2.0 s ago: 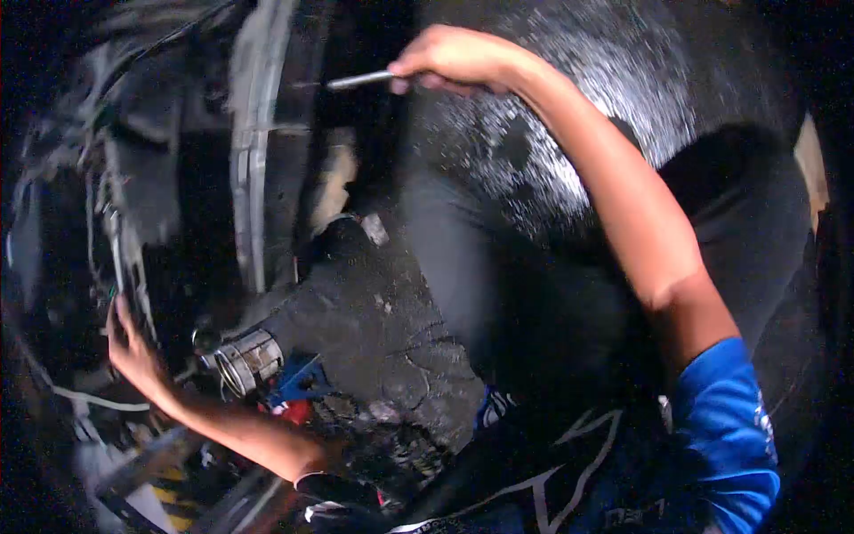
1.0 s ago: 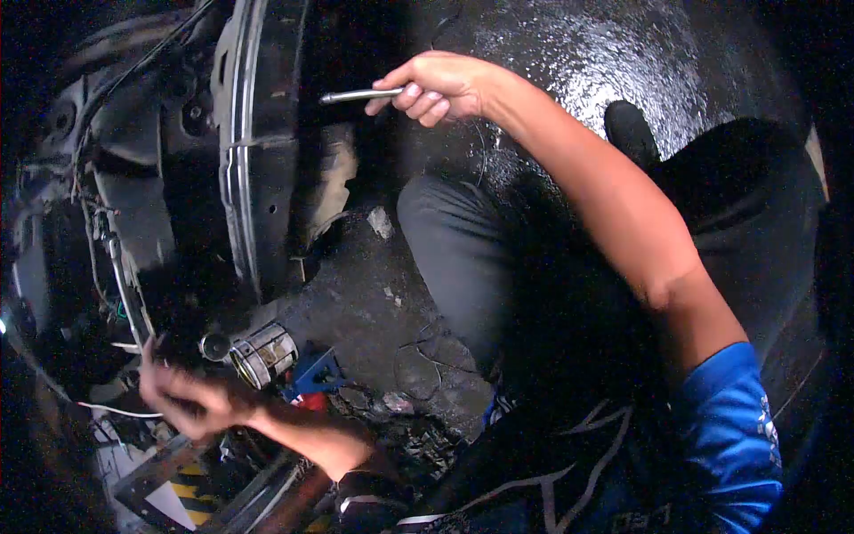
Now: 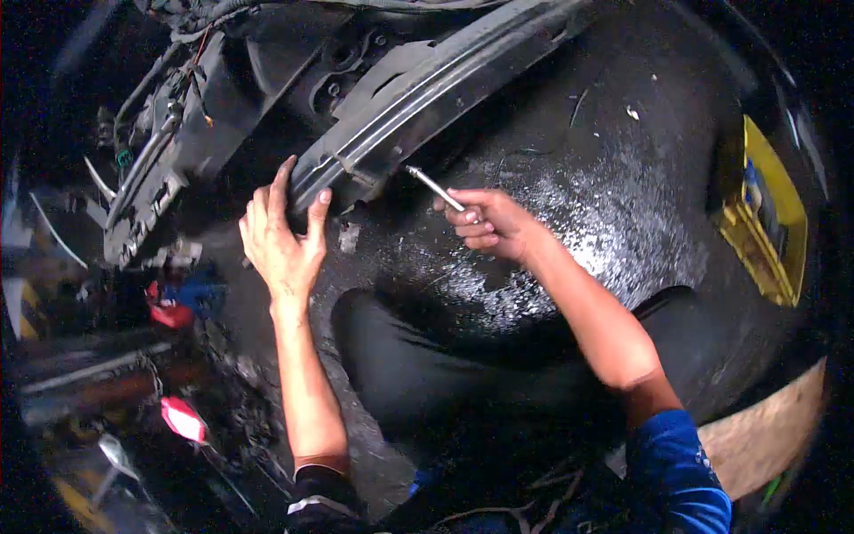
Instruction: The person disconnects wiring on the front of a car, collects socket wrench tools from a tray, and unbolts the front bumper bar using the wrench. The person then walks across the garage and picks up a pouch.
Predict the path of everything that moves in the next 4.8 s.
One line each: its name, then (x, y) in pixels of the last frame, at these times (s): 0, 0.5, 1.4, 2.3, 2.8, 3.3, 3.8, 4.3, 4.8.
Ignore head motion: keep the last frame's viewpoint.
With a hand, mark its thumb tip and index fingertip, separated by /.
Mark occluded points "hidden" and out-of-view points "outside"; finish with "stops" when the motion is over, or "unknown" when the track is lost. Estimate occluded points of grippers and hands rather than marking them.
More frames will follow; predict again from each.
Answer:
steel socket extension bar: (447, 198) (442, 201) (461, 200) (443, 179) (459, 225) (430, 292) (332, 351) (370, 291) (366, 294)
long steel wrench handle: (137, 174) (137, 174) (137, 174) (137, 174) (137, 174) (128, 180) (287, 299) (579, 238) (461, 317)
left hand: (327, 193)/(292, 161) (265, 193)/(243, 195) (415, 155)/(414, 166) (415, 157)/(427, 160) (415, 195)/(439, 190) (376, 270)/(403, 252) (268, 352)/(276, 324) (305, 279)/(319, 256) (305, 288)/(319, 266)
right hand: (453, 194)/(440, 210) (446, 196)/(430, 210) (451, 195)/(436, 187) (439, 181)/(450, 187) (476, 204)/(492, 207) (141, 161)/(145, 141) (376, 245)/(364, 144) (545, 276)/(554, 253) (454, 313)/(454, 331)

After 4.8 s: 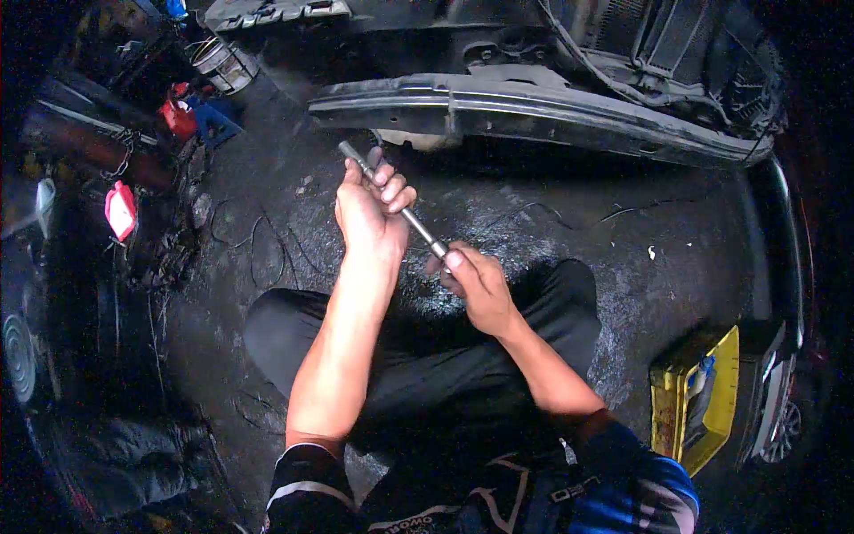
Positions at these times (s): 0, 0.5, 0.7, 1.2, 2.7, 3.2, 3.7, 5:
steel socket extension bar: (392, 198) (392, 208) (392, 207) (389, 206) (553, 224) (491, 119) outside (316, 6)
long steel wrench handle: (450, 264) hidden hidden hidden (531, 300) (437, 305) (328, 214) outside
left hand: (352, 159)/(378, 152) (363, 168)/(388, 170) (367, 166)/(395, 172) (383, 168)/(411, 177) (534, 292)/(520, 274) (428, 319)/(379, 311) (321, 237)/(292, 255) outside
right hand: (451, 255)/(434, 272) (456, 243)/(440, 255) (464, 243)/(450, 261) (473, 246)/(464, 252) (605, 299)/(587, 306) (588, 223)/(546, 247) outside (557, 265)/(551, 264)

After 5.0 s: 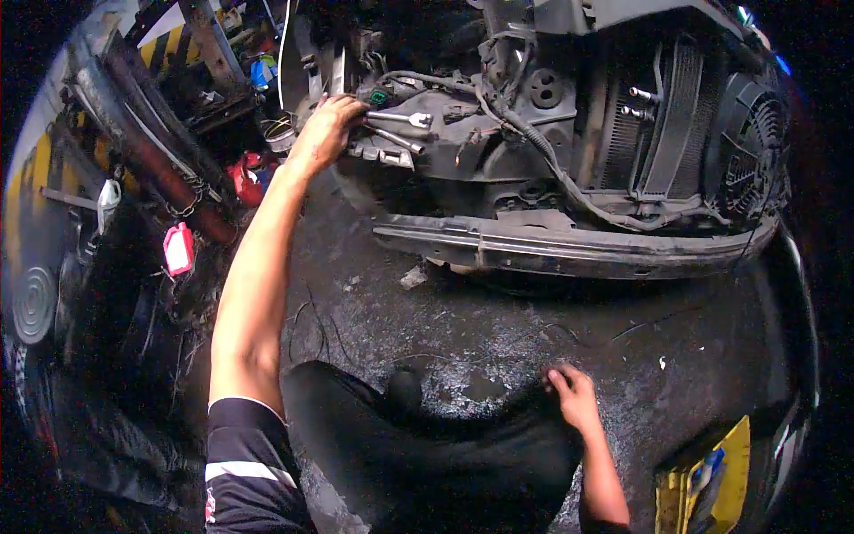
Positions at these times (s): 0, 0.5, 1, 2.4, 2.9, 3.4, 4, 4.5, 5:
left hand: (354, 119)/(365, 105) (349, 123)/(372, 109) (321, 232)/(322, 228) unknown
right hand: (554, 374)/(549, 374) (520, 383)/(521, 381) (492, 373)/(500, 370) outside unknown

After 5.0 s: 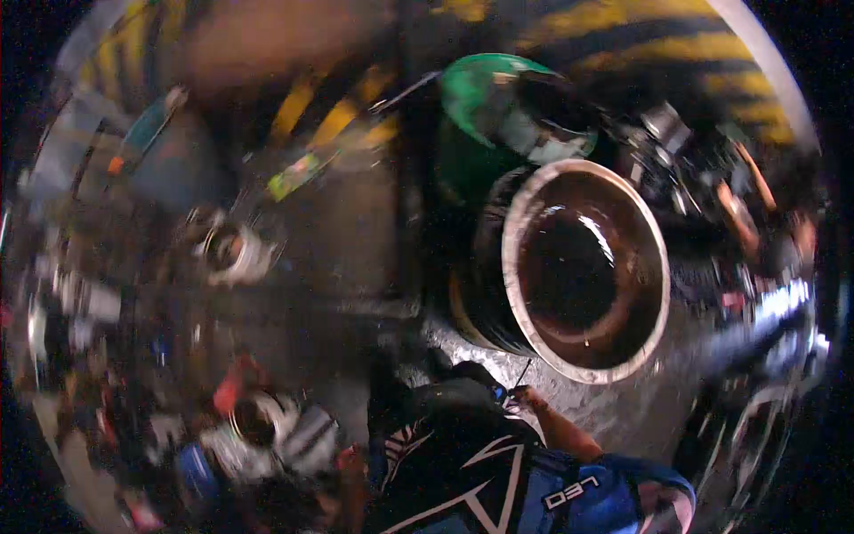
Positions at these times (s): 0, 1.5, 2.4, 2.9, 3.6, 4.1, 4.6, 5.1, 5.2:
left hand: (356, 441)/(355, 442) (471, 382)/(455, 382) (649, 380)/(633, 371) (721, 380)/(707, 397) (685, 385)/(679, 384) (768, 335)/(762, 333) (704, 428)/(699, 433) (685, 477)/(682, 480) (679, 478)/(675, 481)
right hand: (509, 395)/(505, 392) (518, 487)/(509, 487) (618, 483)/(612, 480) (644, 522)/(652, 506) (698, 451)/(695, 448) (725, 410)/(721, 411) (742, 382)/(740, 387) (718, 388)/(715, 388) (710, 400)/(707, 397)

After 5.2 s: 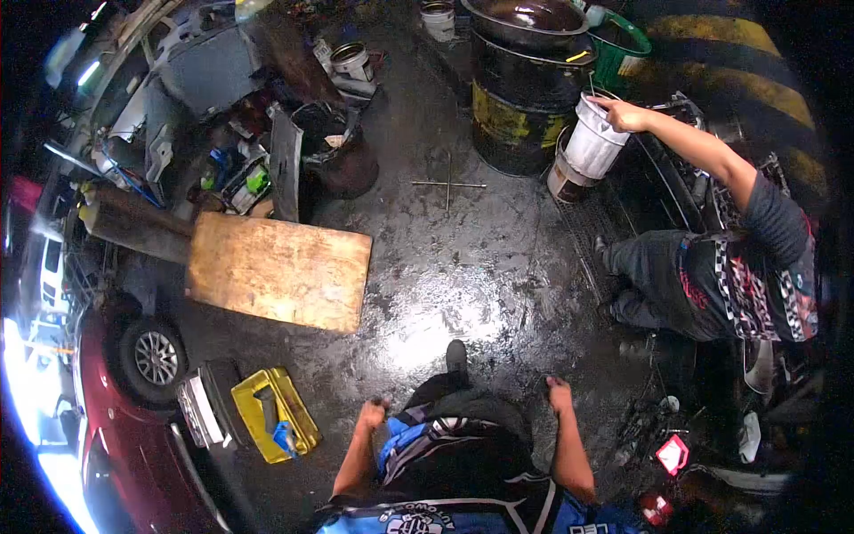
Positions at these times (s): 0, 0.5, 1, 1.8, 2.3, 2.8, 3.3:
pink plastic pouch: hidden hidden (346, 111) (346, 111) (346, 111) (344, 112) (361, 59)
left hand: (391, 408)/(386, 408) (364, 310)/(368, 319) (374, 227)/(377, 232) (354, 61)/(355, 64) (346, 96)/(344, 98) (335, 113)/(333, 115) (345, 48)/(344, 54)
right hand: (547, 377)/(548, 381) (558, 252)/(550, 258) (446, 88)/(445, 99) (409, 40)/(407, 47) (425, 52)/(426, 58) (403, 68)/(408, 71) (367, 60)/(368, 58)

